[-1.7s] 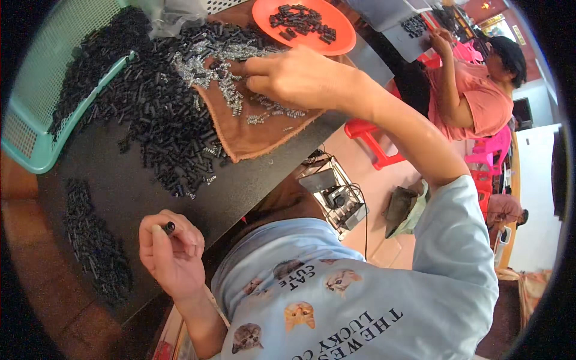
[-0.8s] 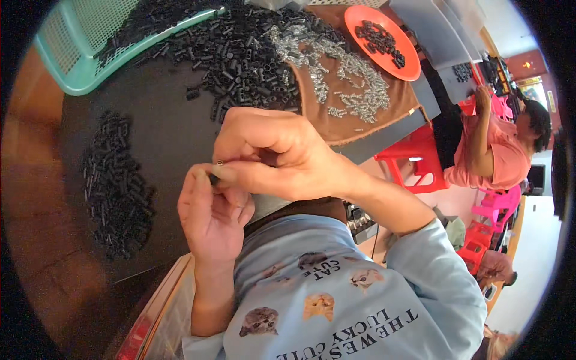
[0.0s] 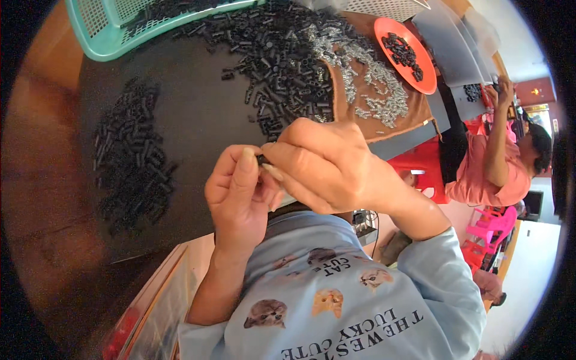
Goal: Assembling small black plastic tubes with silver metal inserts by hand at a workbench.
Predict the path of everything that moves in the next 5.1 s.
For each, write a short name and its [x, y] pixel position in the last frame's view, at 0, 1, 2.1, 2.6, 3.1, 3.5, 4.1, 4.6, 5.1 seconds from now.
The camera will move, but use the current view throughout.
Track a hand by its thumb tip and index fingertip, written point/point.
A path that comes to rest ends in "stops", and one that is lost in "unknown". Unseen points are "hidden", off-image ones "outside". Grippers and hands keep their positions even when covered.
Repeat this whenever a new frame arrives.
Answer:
black plastic tube: [262, 160] [259, 164] [254, 164] [261, 165] [268, 165] [279, 170] [280, 186] [284, 196] hidden
left hand: [238, 155]/[260, 155] [239, 157]/[260, 163] [232, 157]/[254, 161] [235, 160]/[258, 160] [246, 163]/[263, 160] [264, 170]/[274, 166] [257, 175]/[271, 174] [263, 176]/[276, 186] [246, 154]/[271, 176]
right hand: [281, 167]/[273, 148] [239, 68]/[235, 63] [276, 133]/[280, 131] [291, 166]/[290, 158] [290, 170]/[301, 172] [300, 175]/[313, 175] [298, 197]/[298, 179] [289, 197]/[284, 170] [306, 179]/[327, 163]

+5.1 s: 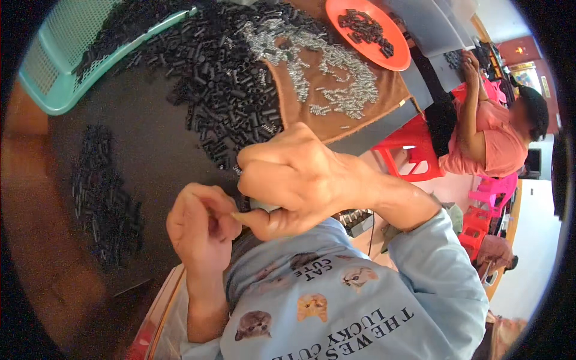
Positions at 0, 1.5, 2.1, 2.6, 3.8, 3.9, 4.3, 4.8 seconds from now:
black plastic tube: hidden hidden [189, 181] [195, 192] [194, 177] [198, 179] [197, 185] [212, 208]
left hand: [183, 193]/[217, 206] [187, 185]/[221, 199] [165, 184]/[194, 176] [173, 185]/[201, 189] [173, 175]/[201, 179] [177, 175]/[206, 178] [179, 180]/[207, 180] [189, 202]/[216, 203]
right hand: [250, 206]/[267, 188] [168, 119]/[154, 109] [199, 193]/[171, 164] [227, 204]/[213, 181] [259, 134]/[256, 126] [218, 165]/[216, 163] [206, 179]/[204, 179] [230, 190]/[231, 183]

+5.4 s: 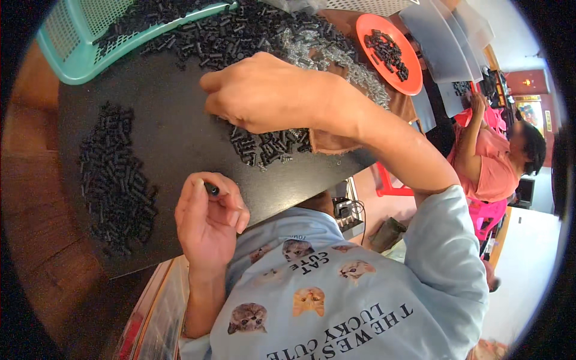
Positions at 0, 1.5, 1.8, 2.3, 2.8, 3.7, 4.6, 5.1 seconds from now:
black plastic tube: [212, 189] [226, 186] [232, 181] [242, 186] [246, 189] [253, 209] hidden hidden
left hand: [194, 181]/[220, 189] [202, 179]/[232, 181] [210, 178]/[237, 179] [221, 183]/[245, 181] [221, 182]/[246, 185] [234, 186]/[252, 195] [222, 187]/[244, 211] [203, 186]/[243, 208]
right hand: [238, 113]/[233, 107] [267, 188]/[267, 177] [266, 192]/[264, 184] [270, 192]/[278, 189] [273, 195]/[276, 196] [268, 222]/[244, 186] [391, 71]/[396, 59] [399, 49]/[400, 44]

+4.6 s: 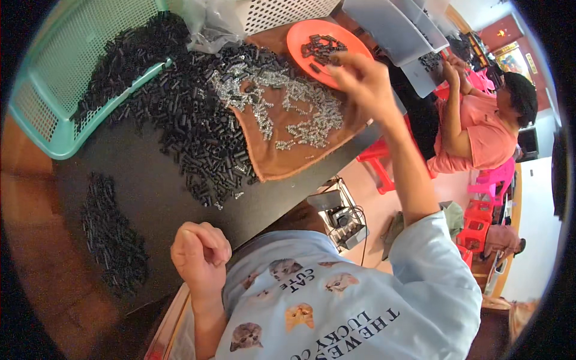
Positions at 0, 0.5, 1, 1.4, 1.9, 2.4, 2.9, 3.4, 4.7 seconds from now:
black plastic tube: hidden hidden [236, 195] [232, 194] [226, 193] [215, 223] hidden hidden hidden
left hand: [181, 231]/[208, 247] [168, 232]/[206, 245] [164, 236]/[204, 248] [165, 233]/[203, 245] [181, 223]/[203, 231] [196, 222]/[211, 218] [184, 230]/[200, 221] [193, 235]/[203, 231] [230, 244]/[227, 249]
right hand: [328, 75]/[334, 59] [333, 49]/[335, 43] [252, 197]/[244, 187] [245, 195]/[245, 186] [240, 196]/[237, 186] [230, 221]/[219, 213] [253, 177]/[256, 168] [239, 179]/[241, 172] [211, 158]/[210, 153]

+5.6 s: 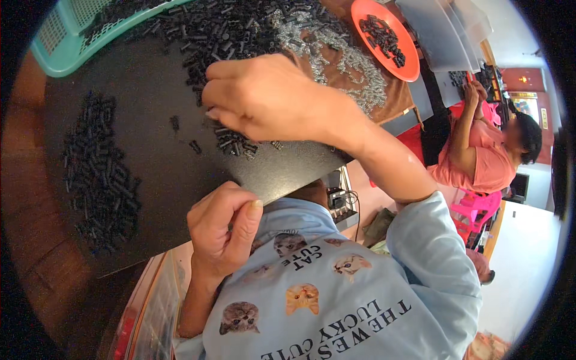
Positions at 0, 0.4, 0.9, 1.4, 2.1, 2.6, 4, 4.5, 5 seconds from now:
black plastic tube: hidden hidden hidden hidden hidden hidden [244, 151] [221, 172] [246, 188]
left hand: [257, 201]/[252, 205] [257, 207]/[252, 209] [263, 206]/[259, 207] [264, 208]/[258, 212] [263, 207]/[256, 210] [261, 204]/[254, 209] [228, 175]/[225, 158] [207, 171]/[217, 160] [217, 174]/[239, 178]
right hand: [223, 113]/[227, 104] [275, 87]/[271, 76] [159, 175]/[152, 163] [215, 134]/[208, 123] [288, 111]/[290, 103] [272, 91]/[265, 76] [263, 164]/[266, 148] [261, 189]/[256, 172] [274, 198]/[268, 176]

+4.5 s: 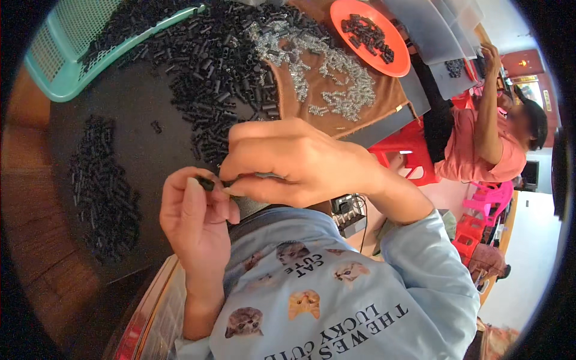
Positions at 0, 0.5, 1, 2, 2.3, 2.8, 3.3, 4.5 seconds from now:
black plastic tube: [205, 183] [228, 196] [227, 193] [226, 186] [224, 190] [197, 200] [194, 198] [200, 195]
left hand: [192, 182]/[202, 171] [203, 185]/[225, 187] [204, 186]/[223, 185] [204, 177]/[225, 180] [201, 176]/[224, 177] [180, 195]/[202, 199] [175, 193]/[195, 195] [179, 193]/[201, 192]
right hand: [240, 196]/[234, 181] [254, 205]/[246, 184] [352, 84]/[350, 77] [271, 180]/[273, 178] [243, 197]/[256, 187] [161, 136]/[162, 124] [152, 135]/[153, 125] [223, 201]/[226, 201]

